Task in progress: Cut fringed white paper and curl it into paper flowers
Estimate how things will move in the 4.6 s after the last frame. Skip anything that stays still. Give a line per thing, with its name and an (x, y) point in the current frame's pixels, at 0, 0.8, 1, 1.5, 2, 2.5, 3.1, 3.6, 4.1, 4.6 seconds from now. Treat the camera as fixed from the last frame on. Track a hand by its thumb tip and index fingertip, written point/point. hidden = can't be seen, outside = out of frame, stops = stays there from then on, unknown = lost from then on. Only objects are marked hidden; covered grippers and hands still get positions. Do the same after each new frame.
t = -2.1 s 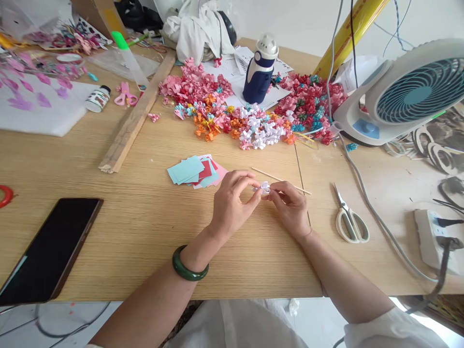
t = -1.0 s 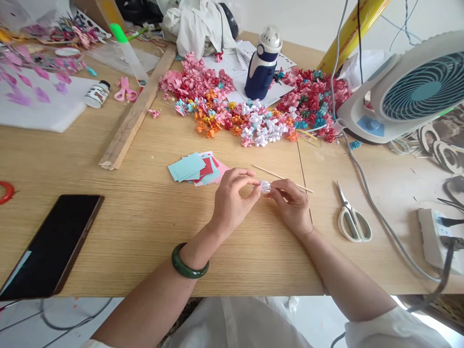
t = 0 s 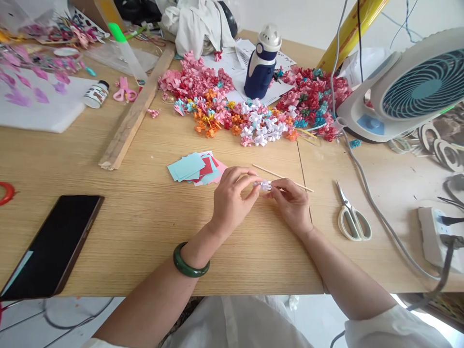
left hand: (256, 183)/(263, 179) (257, 184)/(259, 186) (255, 185)/(259, 186) (256, 183)/(258, 185) (254, 185)/(257, 188) (257, 180)/(259, 181) (257, 184)/(262, 182) stops

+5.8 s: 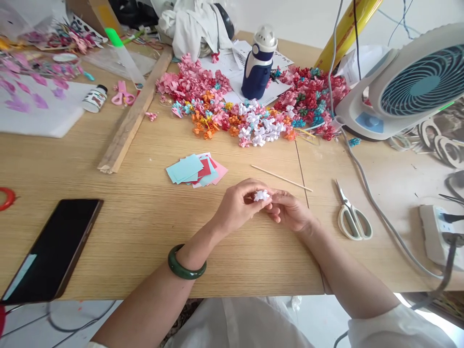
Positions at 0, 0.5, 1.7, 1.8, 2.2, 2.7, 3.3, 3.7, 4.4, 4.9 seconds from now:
white paper flower: (261, 195) (261, 187) (262, 187) (261, 186) (261, 184) (261, 187) (261, 187) (266, 183) (263, 188) (250, 197)
left hand: (273, 199)/(273, 194) (254, 176)/(251, 174) (262, 189)/(261, 190) (262, 188)/(262, 186) (267, 188)/(263, 188) (264, 190)/(264, 190) (261, 191)/(263, 189) (257, 182)/(262, 178) (275, 202)/(266, 161) (249, 174)/(256, 175)
right hand: (267, 197)/(263, 197) (268, 190)/(269, 194) (264, 192)/(261, 194) (268, 189)/(265, 189) (268, 191)/(264, 186) (262, 196)/(257, 204) (261, 198)/(256, 203) (269, 189)/(262, 189) (266, 190)/(259, 190) (253, 200)/(251, 211)

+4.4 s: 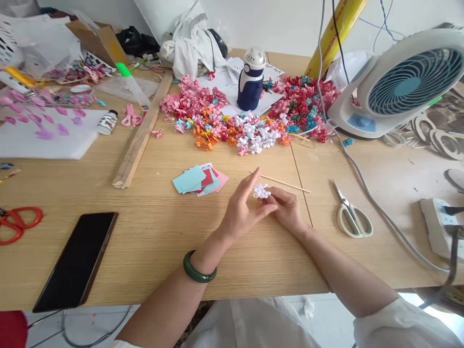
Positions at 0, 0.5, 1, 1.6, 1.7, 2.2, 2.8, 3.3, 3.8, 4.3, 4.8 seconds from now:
white paper flower: (262, 192) (250, 201) (255, 180) (232, 169) (227, 158) (230, 121) hidden hidden hidden hidden hidden
left hand: (273, 204)/(262, 167) (248, 181)/(255, 180) (234, 173)/(237, 167) (235, 165)/(235, 164) (229, 152)/(229, 152) (231, 116)/(229, 118) (202, 173)/(204, 165) (218, 201)/(213, 180) (208, 192)/(210, 176) (208, 188)/(213, 172) (206, 171)/(212, 171)
right hand: (265, 194)/(258, 194) (253, 204)/(252, 214) (257, 184)/(257, 194) (260, 190)/(253, 193) stops

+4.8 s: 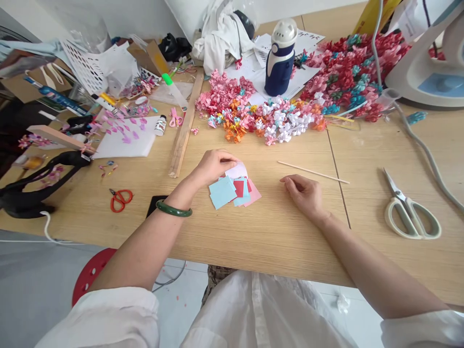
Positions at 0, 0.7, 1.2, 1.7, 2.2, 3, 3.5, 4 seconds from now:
white paper square with print: (236, 171) (269, 184) (270, 186) (271, 188) (281, 209) (282, 206) (279, 167) (274, 166)
white-handled scissors: (405, 208) (405, 208) (405, 208) (401, 206) (377, 197) (303, 183) (307, 178) (307, 177)
left hand: (236, 164)/(241, 164) (262, 168)/(264, 162) unknown
right hand: (287, 180)/(281, 184) (279, 183)/(277, 189) (306, 190)/(309, 194) (398, 220)/(409, 215) (370, 199)/(364, 190) (293, 195)/(297, 180) (296, 181)/(303, 174) (297, 181)/(301, 172)

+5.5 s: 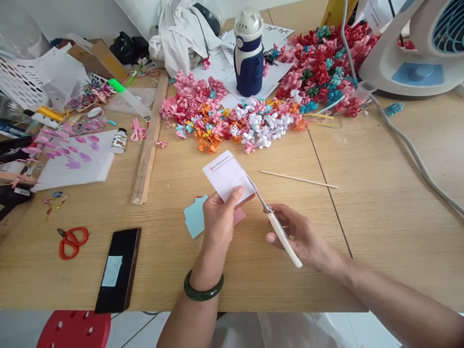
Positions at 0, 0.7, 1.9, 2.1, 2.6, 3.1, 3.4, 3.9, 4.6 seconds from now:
white paper square with print: (228, 179) (229, 178) (236, 183) (237, 183) (240, 185) (242, 186) (242, 186) (246, 187) (246, 187)
white-handled scissors: (273, 219) (274, 217) (275, 217) (274, 215) (275, 214) (277, 214) (277, 214) (279, 211) (278, 209)
left hand: (244, 185)/(242, 183) (244, 185)/(243, 183) (242, 183)/(242, 182) (242, 183)/(241, 182) (244, 185)/(244, 184) (248, 187)/(247, 187) (249, 187)/(248, 184) (253, 188)/(253, 189) (252, 188)/(252, 187)
right hand: (260, 236)/(264, 219) (264, 229)/(270, 228) (265, 226)/(263, 219) (265, 224)/(266, 222) (265, 222)/(262, 213) (266, 220)/(268, 220) (266, 221)/(265, 213) stops

